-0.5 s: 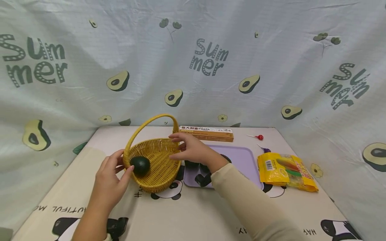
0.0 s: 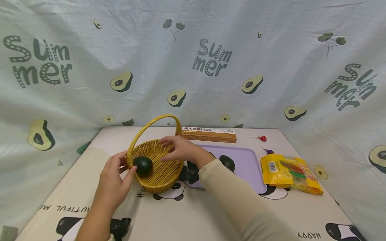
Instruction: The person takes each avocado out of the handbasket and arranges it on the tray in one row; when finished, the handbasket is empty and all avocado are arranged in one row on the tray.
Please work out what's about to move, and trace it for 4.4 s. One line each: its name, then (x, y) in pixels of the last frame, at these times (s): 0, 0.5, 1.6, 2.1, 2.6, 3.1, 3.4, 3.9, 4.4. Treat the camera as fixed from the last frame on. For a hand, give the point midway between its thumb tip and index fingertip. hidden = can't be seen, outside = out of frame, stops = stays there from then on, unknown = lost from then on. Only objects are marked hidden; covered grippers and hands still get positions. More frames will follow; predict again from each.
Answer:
dark green avocado: (143, 166) (143, 166) (144, 168) (144, 168) (143, 164) (147, 155) (150, 152) (159, 148) (171, 146)
right hand: (156, 152) (147, 156) (134, 160) (132, 163) (133, 161) (136, 154) (140, 150) (150, 147) (163, 142)

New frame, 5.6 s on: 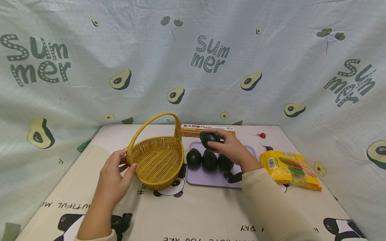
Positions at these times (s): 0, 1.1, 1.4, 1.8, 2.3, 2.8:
dark green avocado: (210, 141) (239, 149) (241, 156) (241, 159) (241, 162) (241, 162)
right hand: (202, 138) (232, 147) (234, 153) (235, 157) (236, 160) (236, 161)

